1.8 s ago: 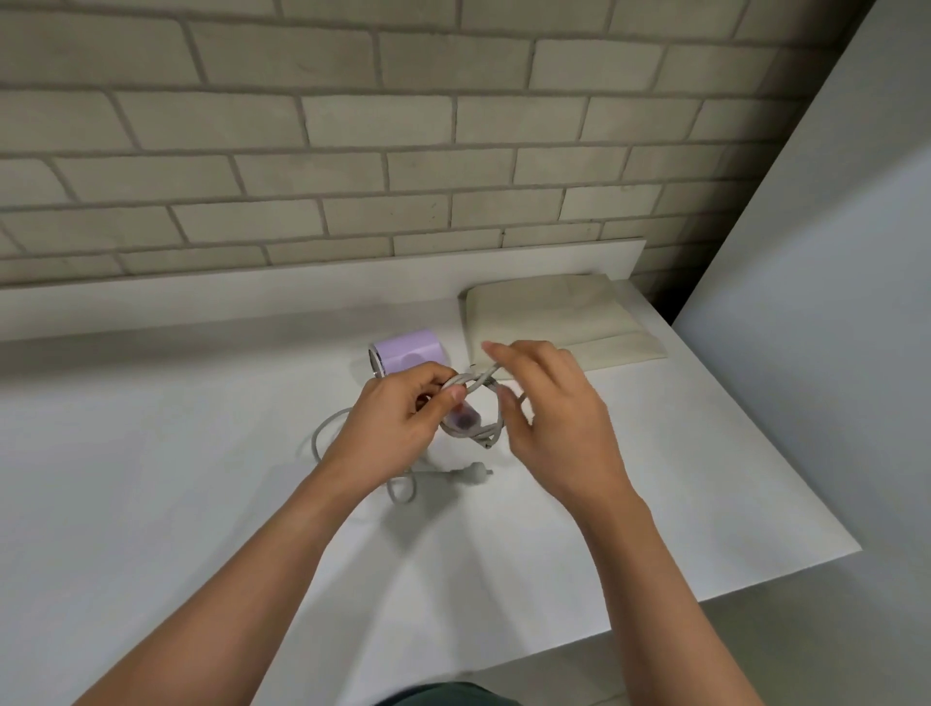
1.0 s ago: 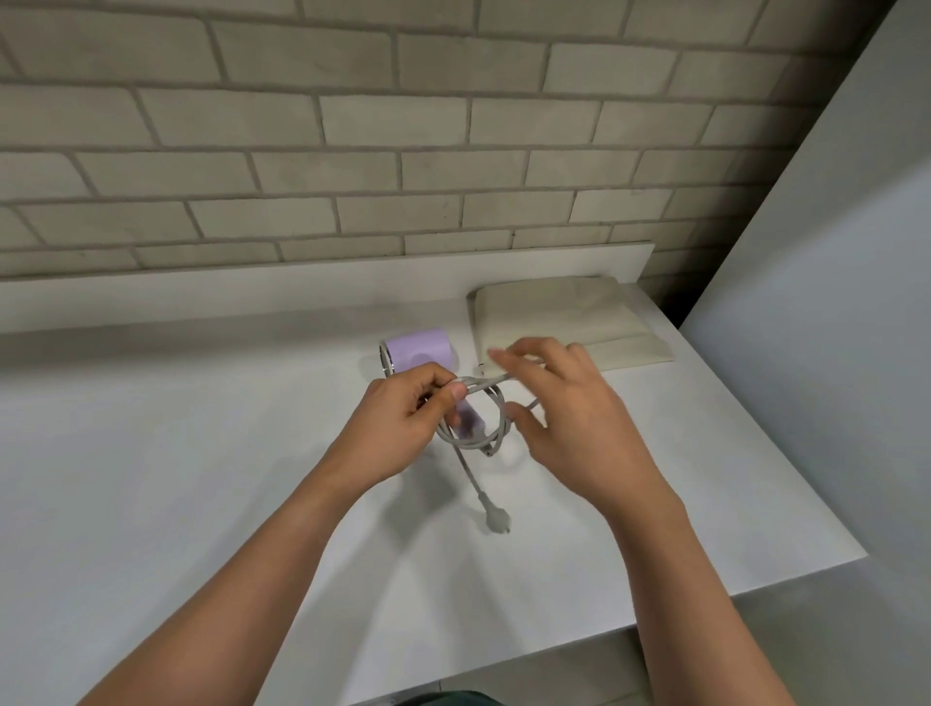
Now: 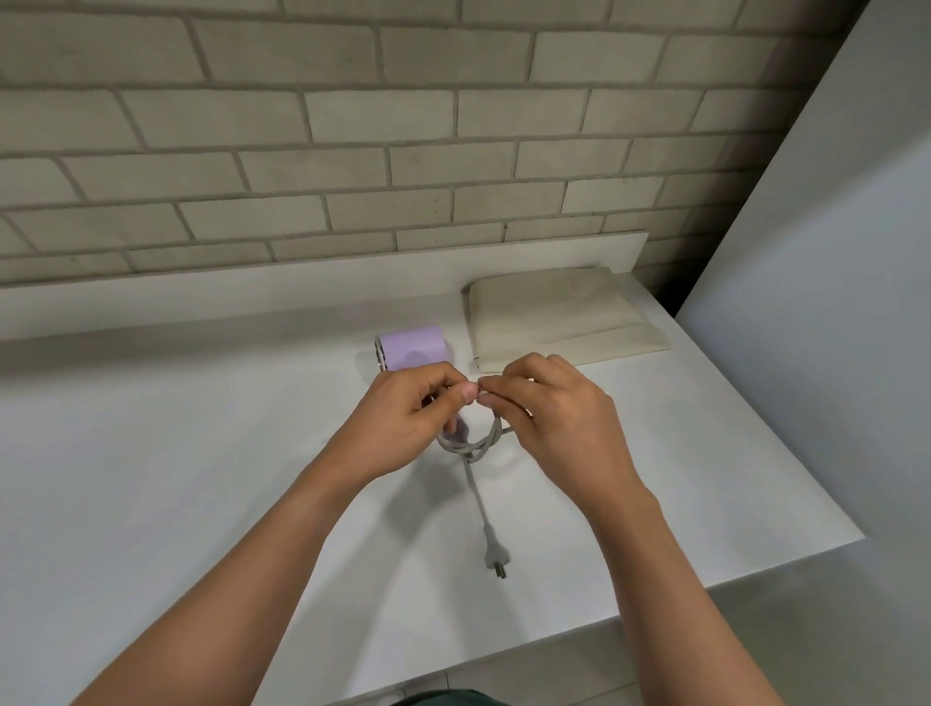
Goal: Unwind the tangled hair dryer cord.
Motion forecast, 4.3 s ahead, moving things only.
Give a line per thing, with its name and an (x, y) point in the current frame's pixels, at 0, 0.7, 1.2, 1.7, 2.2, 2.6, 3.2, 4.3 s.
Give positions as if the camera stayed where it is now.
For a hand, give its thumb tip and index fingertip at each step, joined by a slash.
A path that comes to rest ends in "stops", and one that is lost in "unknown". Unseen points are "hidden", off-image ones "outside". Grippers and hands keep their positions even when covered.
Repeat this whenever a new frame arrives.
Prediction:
left hand: (470, 383)/(473, 408) (470, 410)/(472, 423) (471, 391)/(470, 414) (480, 408)/(478, 417) (484, 402)/(489, 408) (483, 400)/(479, 419) (479, 407)/(480, 407) (482, 399)/(484, 398)
right hand: (487, 392)/(482, 383) (568, 380)/(579, 335) (487, 402)/(477, 383) (561, 340)/(562, 336) (515, 394)/(493, 374) (588, 338)/(574, 320) (505, 362)/(506, 364) (506, 384)/(494, 376)

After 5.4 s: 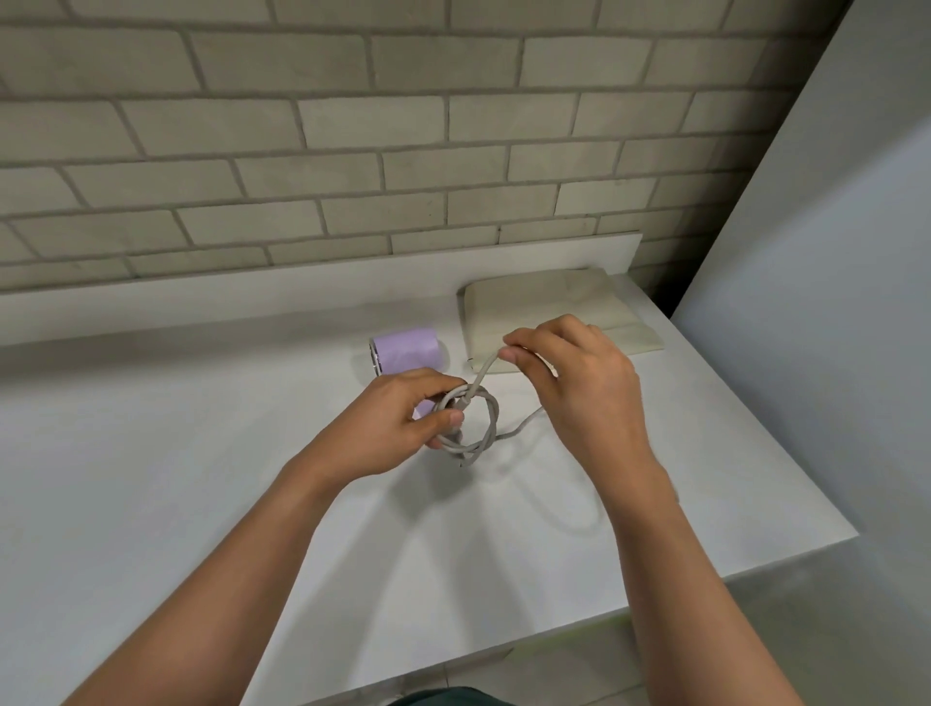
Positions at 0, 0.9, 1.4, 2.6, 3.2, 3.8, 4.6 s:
grey hair dryer power cord: (473, 425) (479, 443) (474, 454) (436, 399) (440, 453) (423, 444) (455, 447)
left hand: (457, 407)/(473, 399) (425, 369)/(428, 397) (446, 422)/(447, 414) (456, 404)/(434, 366) (441, 389)/(442, 407) (394, 366)/(401, 364) (396, 375)/(404, 364)
right hand: (512, 344)/(510, 342) (558, 397)/(558, 403) (534, 408)/(533, 393) (455, 413)/(465, 380) (445, 411)/(456, 409) (438, 411)/(436, 416) (442, 397)/(435, 389)

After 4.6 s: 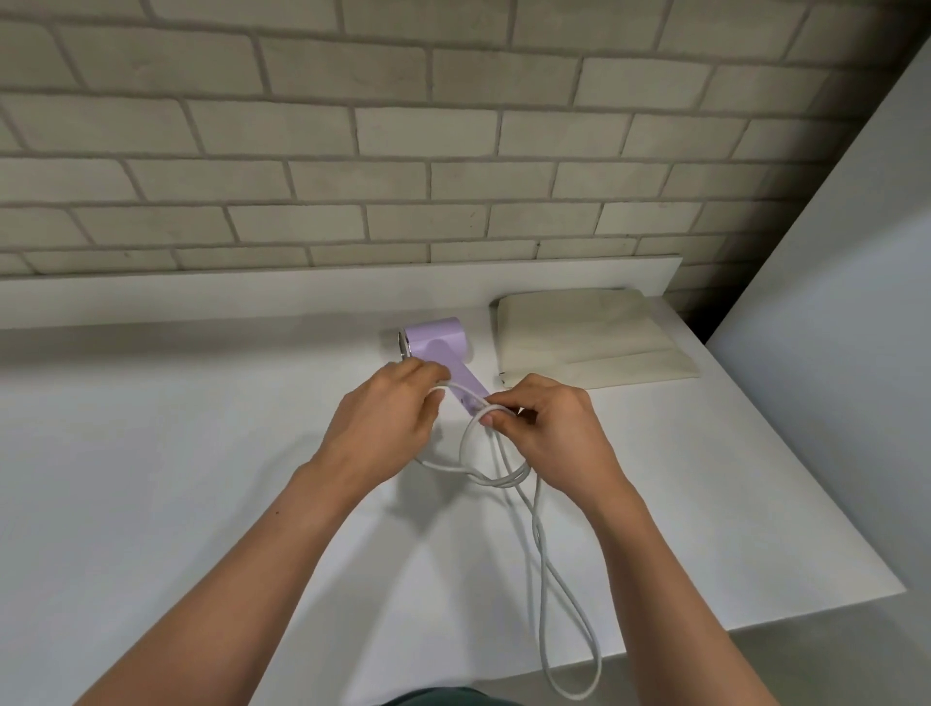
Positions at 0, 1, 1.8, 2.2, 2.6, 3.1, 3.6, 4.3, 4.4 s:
grey hair dryer power cord: (495, 466) (493, 469) (496, 470) (498, 465) (487, 486) (495, 477) (489, 462) (495, 466) (500, 470)
left hand: (440, 388)/(447, 376) (444, 388)/(452, 341) (444, 375)/(451, 344) (458, 386)/(478, 384) (409, 361)/(414, 355) (464, 395)/(476, 392) (440, 347)/(450, 345) (504, 420)/(505, 415) (505, 406)/(504, 411)
right hand: (484, 413)/(477, 404) (487, 418)/(479, 405) (494, 418)/(491, 411) (499, 416)/(501, 407) (492, 437)/(493, 426) (500, 432)/(498, 423) (499, 429)/(508, 409) (505, 431)/(492, 426) (508, 424)/(494, 420)

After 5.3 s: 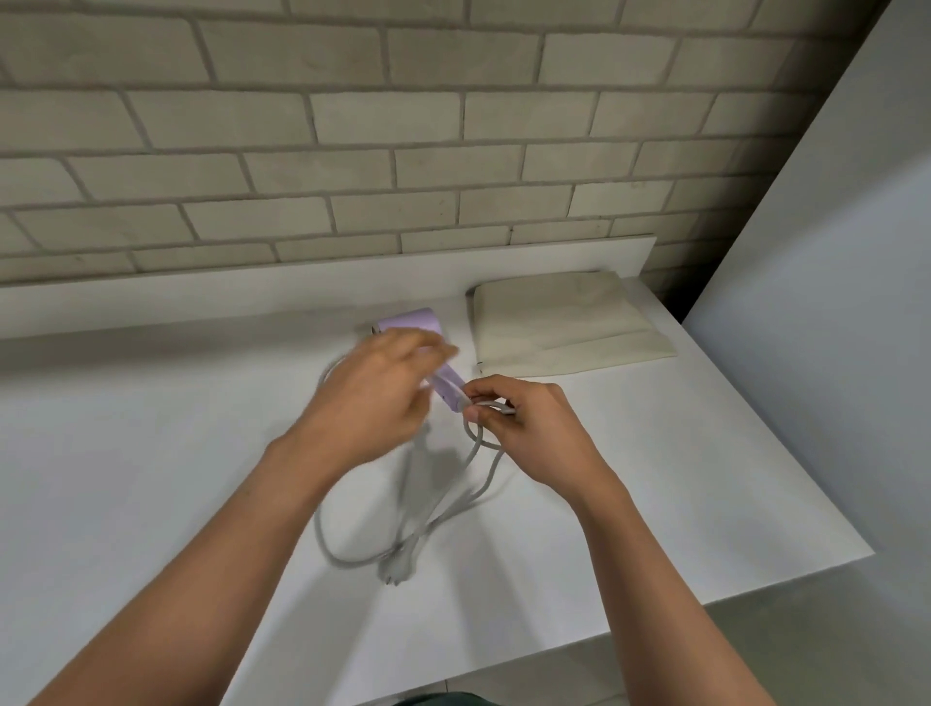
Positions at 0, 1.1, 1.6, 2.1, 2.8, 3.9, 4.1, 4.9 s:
grey hair dryer power cord: (463, 473) (477, 468) (471, 439) (472, 450) (486, 426) (490, 460) (501, 460) (505, 408)
left hand: (420, 392)/(447, 357) (426, 371)/(453, 340) (433, 324)/(442, 332) (415, 367)/(445, 338) (453, 366)/(474, 357) (431, 442)/(448, 450) (447, 479)/(454, 479) (476, 371)/(479, 362)
right hand: (475, 409)/(463, 397) (480, 400)/(466, 398) (477, 383)/(467, 389) (466, 404)/(456, 405) (490, 375)/(479, 370) (514, 385)/(500, 354) (521, 391)/(522, 374) (529, 416)/(542, 407)

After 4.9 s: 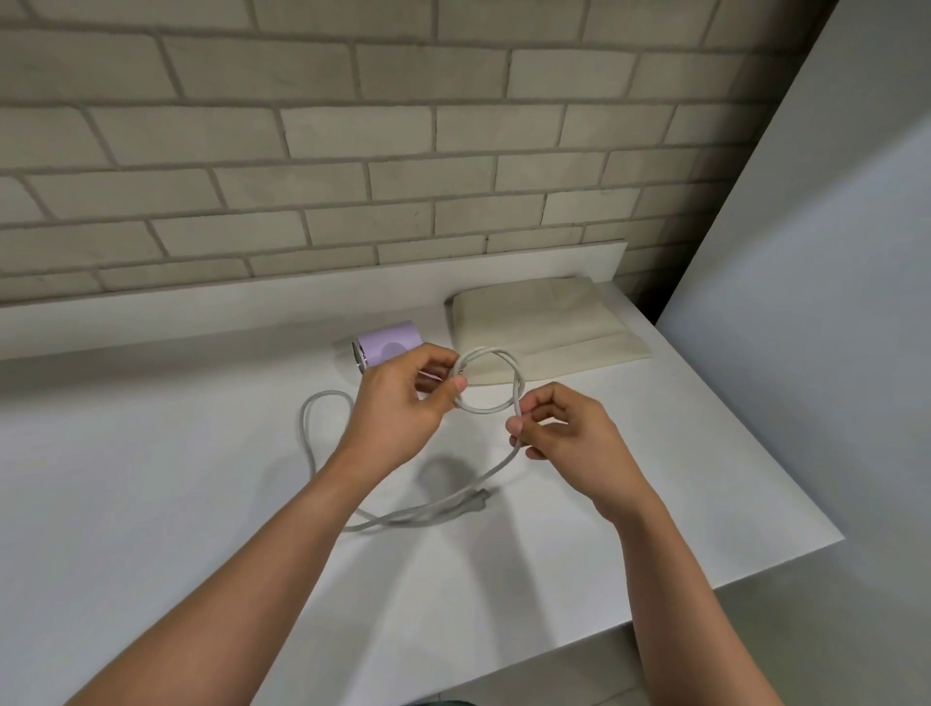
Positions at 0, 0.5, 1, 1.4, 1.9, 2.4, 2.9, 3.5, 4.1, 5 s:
grey hair dryer power cord: (487, 415) (479, 431) (472, 454) (472, 443) (464, 454) (458, 440) (458, 451) (454, 467) (463, 453) (469, 445)
left hand: (456, 379)/(459, 370) (467, 418)/(477, 350) (466, 396)/(479, 398) (465, 360)/(462, 366) (473, 385)/(489, 372) (416, 338)/(412, 339) (453, 368)/(440, 375) (422, 401)/(461, 373) (389, 343)/(404, 322) (381, 337)/(389, 329)
right hand: (510, 422)/(523, 412) (505, 399)/(509, 373) (485, 415)/(486, 407) (494, 399)/(483, 394) (486, 404)/(466, 409) (487, 385)/(478, 398) (476, 396)/(471, 410) (471, 415)/(465, 431) (483, 398)/(466, 405) (481, 379)/(465, 386)

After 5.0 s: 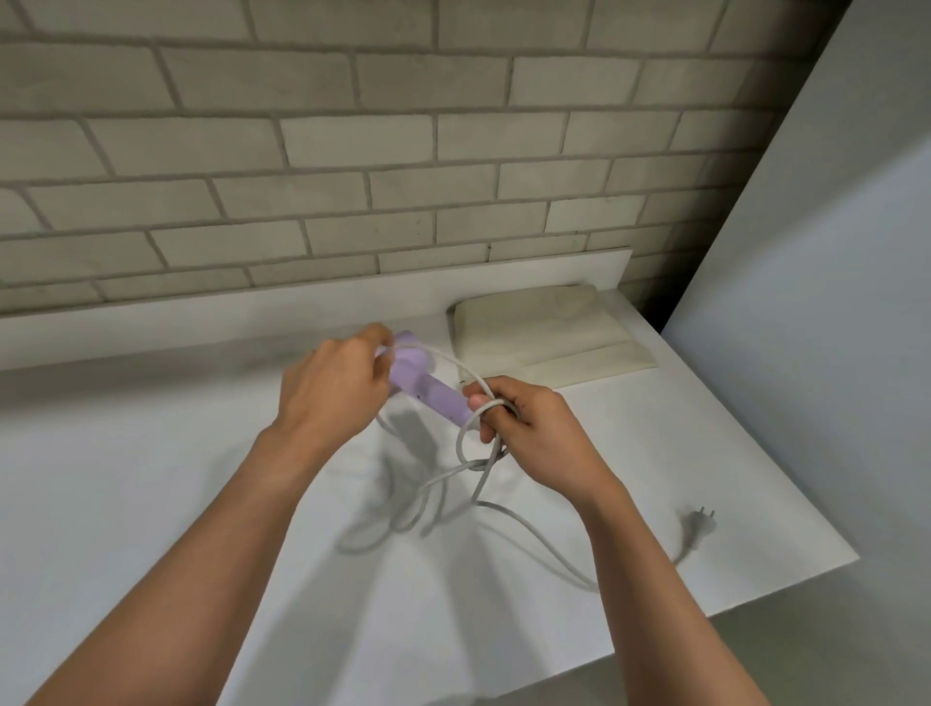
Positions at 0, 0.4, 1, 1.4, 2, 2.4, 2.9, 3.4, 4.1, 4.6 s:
grey hair dryer power cord: (468, 463) (470, 470) (477, 479) (478, 479) (461, 434) (454, 462) (450, 454) (435, 458) (427, 468) (428, 495)
left hand: (379, 352)/(387, 343) (475, 390)/(466, 395) (435, 384)/(446, 311) (486, 414)/(495, 390) (457, 379)/(452, 388) (356, 358)/(373, 343) (471, 397)/(450, 405) (387, 328)/(384, 353) (459, 406)/(449, 418) (405, 384)/(411, 345)
right hand: (481, 396)/(465, 402) (487, 410)/(465, 424) (473, 435)/(460, 449) (497, 428)/(473, 449) (480, 392)/(473, 407) (476, 406)/(459, 413) (470, 404)/(459, 416) (458, 405)/(444, 412) (449, 406)/(442, 420) (449, 436)/(435, 439)

